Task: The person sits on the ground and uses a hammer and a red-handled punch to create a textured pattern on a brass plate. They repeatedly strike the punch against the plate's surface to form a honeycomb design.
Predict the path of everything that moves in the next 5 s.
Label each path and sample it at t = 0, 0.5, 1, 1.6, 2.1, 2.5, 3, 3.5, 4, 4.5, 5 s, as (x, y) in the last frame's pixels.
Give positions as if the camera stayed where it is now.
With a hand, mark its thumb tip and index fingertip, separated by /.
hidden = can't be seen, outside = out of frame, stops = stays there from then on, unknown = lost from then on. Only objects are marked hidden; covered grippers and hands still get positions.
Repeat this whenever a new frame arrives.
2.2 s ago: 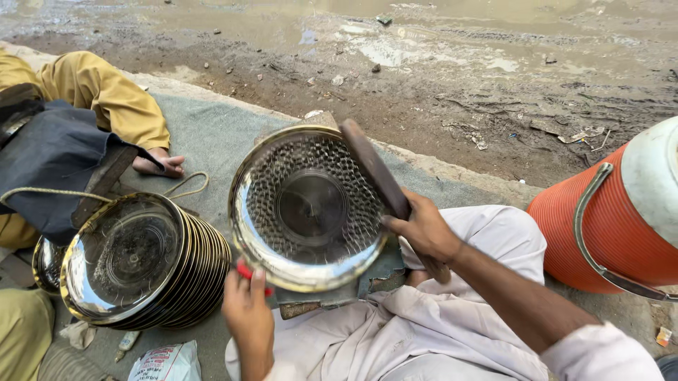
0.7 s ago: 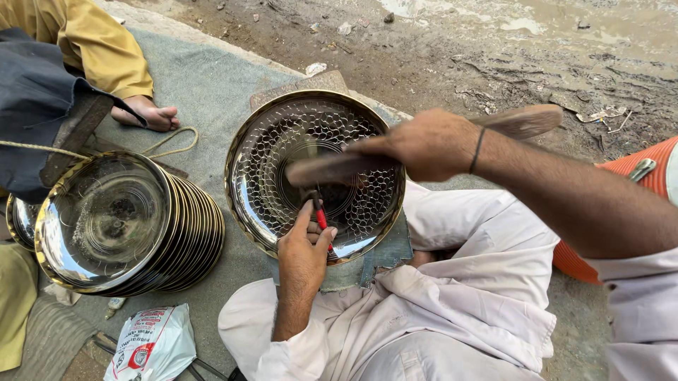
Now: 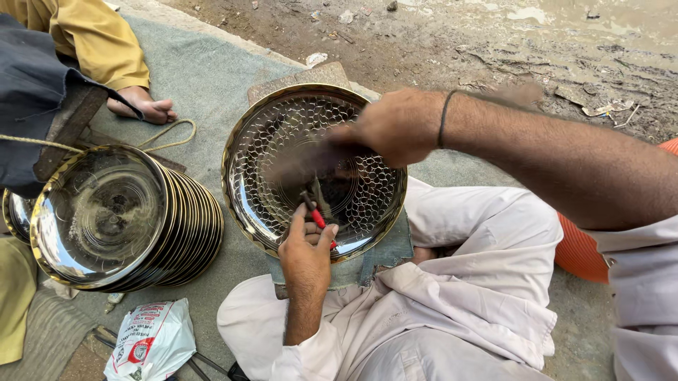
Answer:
wooden stick hammer: (403, 134) (397, 115) (404, 119) (403, 120) (290, 127) (385, 125) (397, 123) (339, 107) (477, 161) (515, 265) (490, 257)
red-handled punch: (318, 219) (313, 224) (319, 218) (321, 218) (315, 221) (330, 209) (333, 208) (327, 212) (357, 201) (386, 211) (371, 212)
left hand: (333, 229)/(310, 206) (331, 226)/(305, 219) (336, 226)/(314, 209) (340, 224)/(320, 216) (334, 220)/(311, 221) (348, 218)/(333, 204) (351, 218)/(334, 201) (345, 214)/(327, 210) (370, 218)/(359, 188) (385, 228)/(400, 192) (372, 227)/(382, 191)
right hand: (376, 147)/(321, 142) (364, 138)/(309, 145) (372, 137)/(315, 135) (382, 132)/(316, 134) (314, 144)/(244, 126) (402, 141)/(337, 121) (417, 133)/(353, 119) (353, 129)/(286, 93) (466, 172)/(410, 141) (491, 278)/(514, 225) (476, 275)/(471, 220)

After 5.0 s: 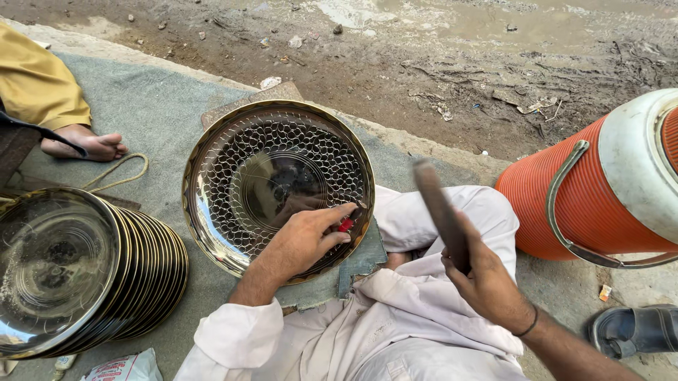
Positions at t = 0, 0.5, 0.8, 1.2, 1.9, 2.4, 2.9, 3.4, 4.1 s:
wooden stick hammer: (462, 252) (396, 175) (337, 154) (436, 176) (466, 249) (436, 196) (423, 177) (464, 249) (410, 168)
red-handled punch: (347, 223) (305, 226) (304, 222) (338, 206) (353, 221) (318, 207) (333, 203) (353, 215) (316, 206)
left hand: (350, 237)/(355, 201) (322, 226)/(290, 212) (321, 225)/(291, 209) (345, 224)/(332, 191) (349, 234)/(361, 202) (330, 216)/(313, 189) (341, 217)/(330, 184) (347, 227)/(356, 200) (328, 215)/(310, 188)
right hand: (452, 271)/(440, 220) (402, 190)/(361, 145) (354, 163)/(289, 152) (446, 208)/(402, 151) (451, 271)/(448, 218) (443, 215)/(406, 164) (438, 204)/(399, 158) (450, 268)/(465, 210) (418, 184)/(374, 139)

